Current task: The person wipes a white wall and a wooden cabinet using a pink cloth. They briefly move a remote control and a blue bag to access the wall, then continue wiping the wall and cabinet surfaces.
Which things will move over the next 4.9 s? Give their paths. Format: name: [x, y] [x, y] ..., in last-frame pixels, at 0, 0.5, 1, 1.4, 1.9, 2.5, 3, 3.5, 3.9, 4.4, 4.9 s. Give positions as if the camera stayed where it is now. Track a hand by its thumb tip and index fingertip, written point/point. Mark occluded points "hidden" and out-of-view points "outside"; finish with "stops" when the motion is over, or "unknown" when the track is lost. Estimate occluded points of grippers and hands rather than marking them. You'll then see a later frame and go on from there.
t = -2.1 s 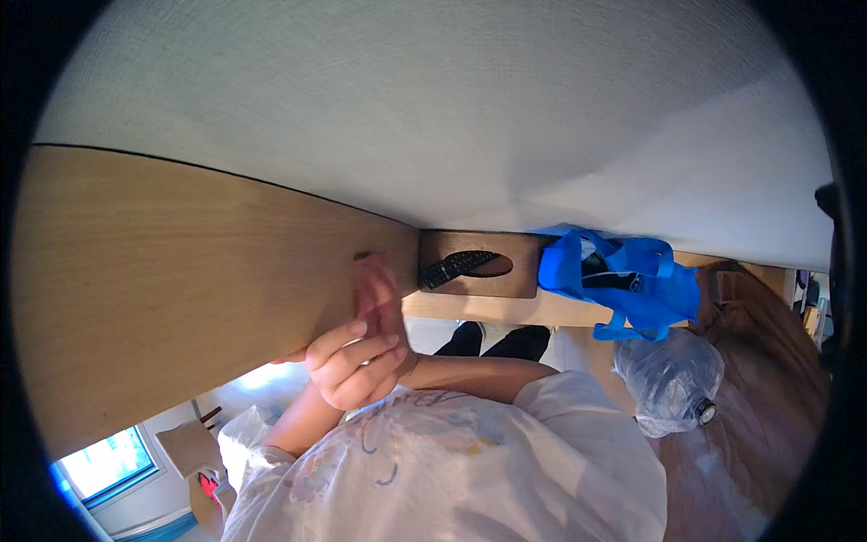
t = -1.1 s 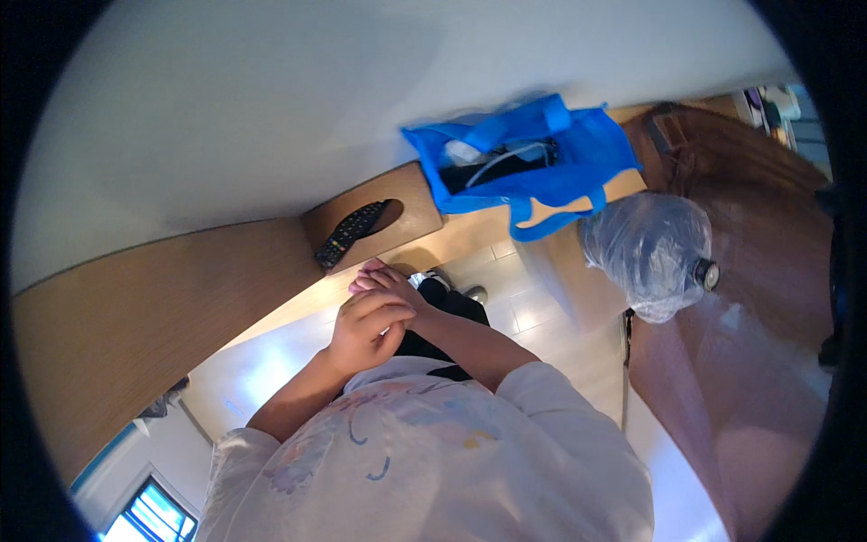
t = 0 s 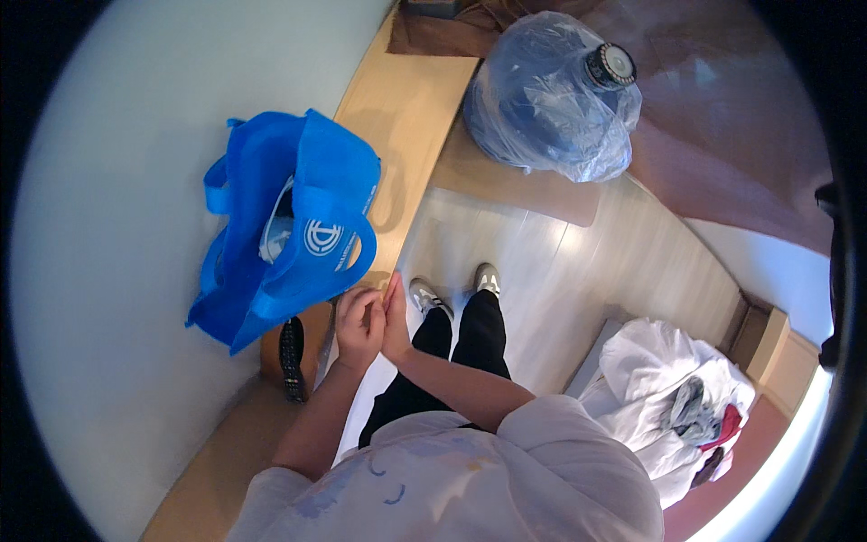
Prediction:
pink cleaning cloth: [392, 287] [433, 159] [443, 129] [426, 140] [388, 92] [398, 40] [455, 80] [454, 85] [446, 131] [446, 140] [419, 209]
left hand: [376, 305]/[377, 293] [404, 292]/[393, 260] [405, 295]/[393, 257] [423, 220]/[407, 185] [435, 197]/[424, 168] [435, 195]/[430, 165] [437, 191]/[428, 166] [428, 185]/[423, 167] [415, 188]/[417, 173] [405, 254]/[398, 226] [415, 260]/[399, 224]
right hand: [380, 290]/[388, 262] [412, 178]/[441, 149] [427, 147]/[440, 118] [412, 169]/[402, 138] [376, 121]/[363, 100] [392, 58]/[385, 38] [429, 98]/[431, 66] [436, 103]/[453, 72] [429, 148]/[456, 118] [443, 151]/[454, 130] [420, 207]/[423, 195]

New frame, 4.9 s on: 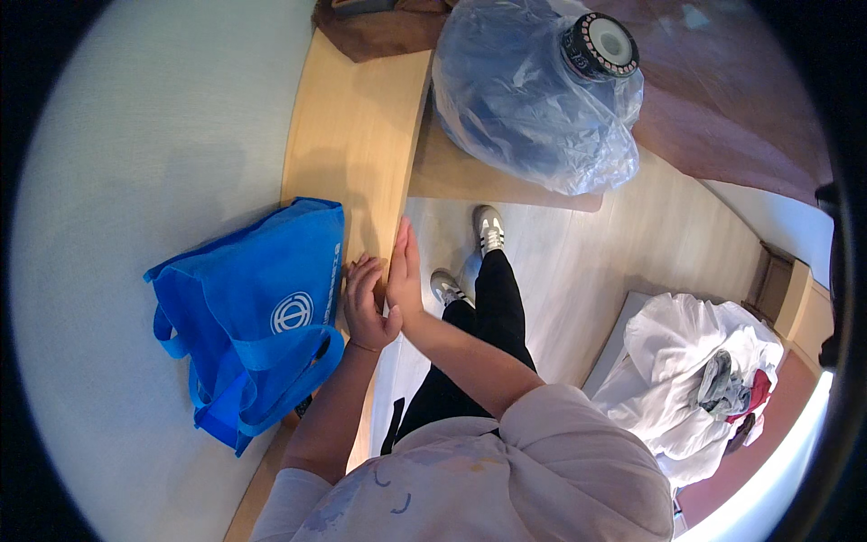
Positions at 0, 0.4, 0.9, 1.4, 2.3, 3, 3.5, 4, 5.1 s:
pink cleaning cloth: [402, 237] [396, 272] [403, 212] [384, 357] [576, 118] [527, 26] [590, 79] [647, 148] [642, 52]
left hand: [402, 305]/[380, 266] [402, 314]/[378, 267] [385, 327]/[375, 290] [400, 334]/[381, 297] [533, 186]/[506, 122] [541, 144]/[486, 85] [538, 155]/[479, 91] [533, 160]/[475, 88] [605, 1]/outside
right hand: [402, 238]/[405, 218] [389, 283]/[399, 253] [398, 232]/[407, 203] [383, 333]/[371, 332] [549, 152]/[574, 106] [535, 31]/[513, 29] [611, 109]/[583, 66] [666, 114]/[647, 103] [784, 85]/outside

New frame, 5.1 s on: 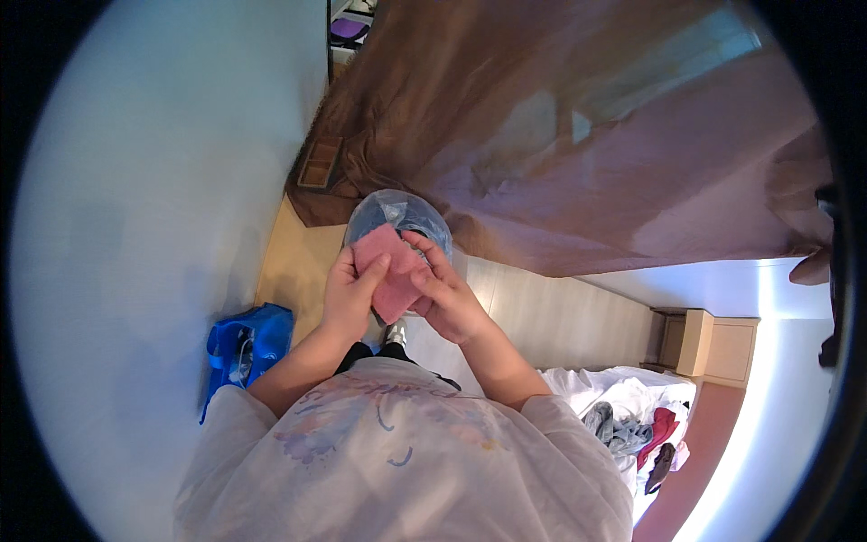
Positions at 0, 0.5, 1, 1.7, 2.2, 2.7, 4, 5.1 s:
pink cleaning cloth: [390, 271] [357, 257] [389, 276] [415, 319] [322, 276] [258, 252] [84, 275] hidden
left hand: [384, 257]/[382, 243] [337, 235]/[344, 219] [330, 240]/[354, 225] [377, 295]/[378, 280] [255, 302]/[265, 292] [251, 281]/[218, 245] [124, 340]/[110, 334] [123, 397]/[111, 396]
right hand: [416, 274]/[406, 236] [399, 285]/[398, 238] [415, 267]/[415, 244] [442, 298]/[442, 276] [351, 273]/[369, 208] [266, 238]/[254, 207] [103, 284]/[78, 286] unknown

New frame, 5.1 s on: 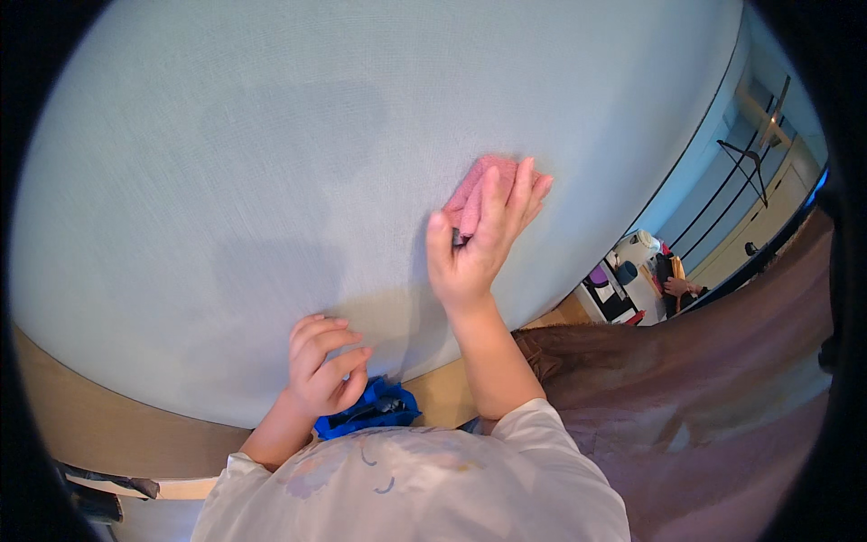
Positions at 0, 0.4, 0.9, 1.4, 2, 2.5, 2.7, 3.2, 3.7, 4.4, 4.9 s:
pink cleaning cloth: [485, 194] [399, 265] [375, 252] [358, 217] [339, 280] [392, 276] [409, 306] [422, 302] [469, 265] [550, 205] [441, 242]
left hand: [357, 359]/[366, 353] [354, 360]/[360, 355] [335, 359]/[342, 354] [331, 362]/[340, 360] [326, 367]/[332, 362] [341, 366]/[348, 361] [353, 363]/[362, 359] [372, 354]/[383, 349] [386, 345]/[399, 341] [385, 337]/[397, 336] [348, 336]/[357, 334]
right hand: [428, 211]/[470, 164] [368, 293]/[345, 285] [353, 280]/[322, 260] [321, 261]/[287, 233] [308, 313]/[287, 297] [357, 304]/[348, 285] [368, 326]/[355, 319] [389, 319]/[389, 305] [435, 282]/[458, 255] [514, 205]/[550, 176] [394, 265]/[397, 232]

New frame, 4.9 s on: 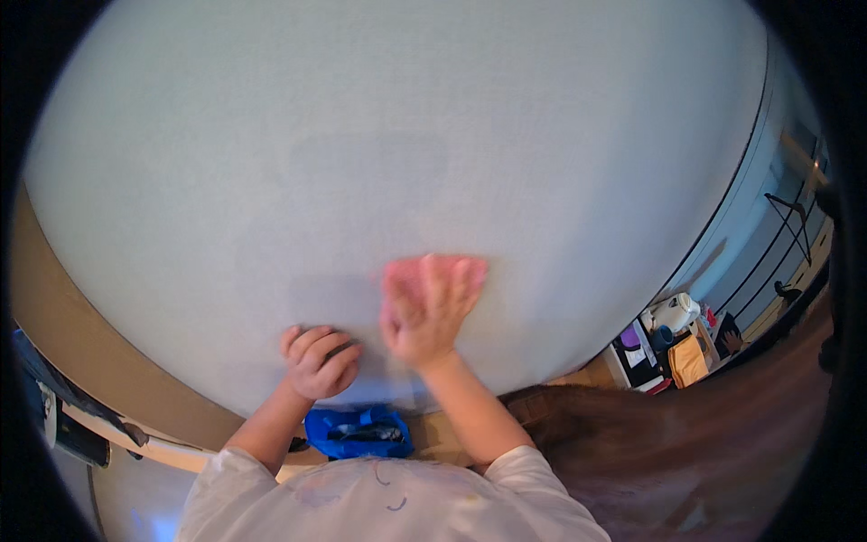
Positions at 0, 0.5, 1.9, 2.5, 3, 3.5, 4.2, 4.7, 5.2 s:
pink cleaning cloth: [433, 280] [287, 282] [310, 336] [328, 365] [271, 356] [223, 338] [165, 282] [164, 326] [165, 332]
left hand: [348, 353]/[354, 353] [289, 383]/[291, 381] [243, 375]/[232, 354] [278, 367]/[248, 338] [247, 388]/[204, 346] [214, 387]/[170, 347] unknown
right hand: [390, 296]/[388, 265] [269, 309]/[233, 290] [296, 344]/[266, 332] [317, 375]/[292, 366] [252, 376]/[232, 361] [222, 354]/[187, 343] [170, 302]/[139, 275] [166, 342]/[136, 326] [163, 354]/[146, 337]

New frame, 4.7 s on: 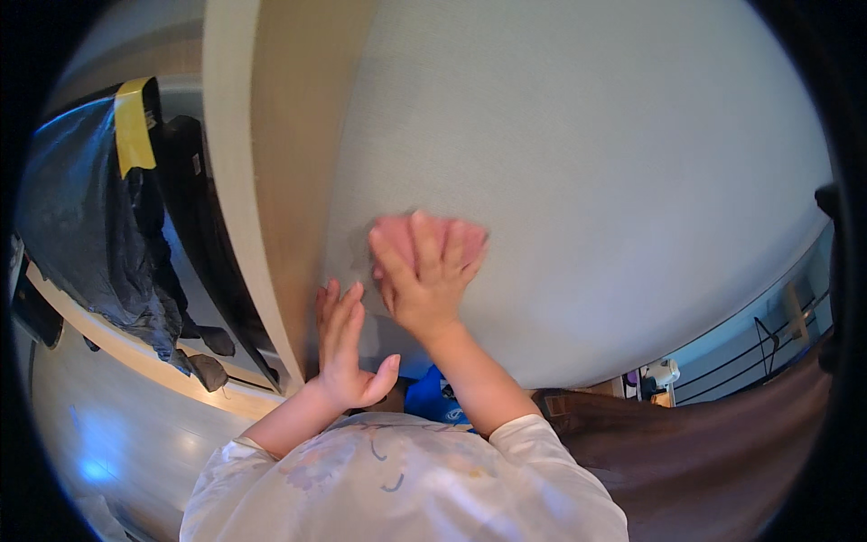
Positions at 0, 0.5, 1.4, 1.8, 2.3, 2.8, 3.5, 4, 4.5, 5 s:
pink cleaning cloth: [428, 244] [375, 244] [364, 292] [386, 327] [421, 323] [466, 320] [486, 348] [537, 338] [571, 346] [592, 345]
left hand: [393, 356]/[356, 299] [391, 361]/[368, 319] [382, 373]/[374, 349] unknown
right hand: [382, 259]/[370, 223] [345, 269]/[330, 237] [350, 316]/[338, 295] [363, 336]/[353, 321] [401, 339]/[394, 317] [439, 330]/[442, 315] [465, 350]/[478, 345] [513, 340]/[537, 335] [556, 347]/[574, 344] [579, 344]/[598, 344]

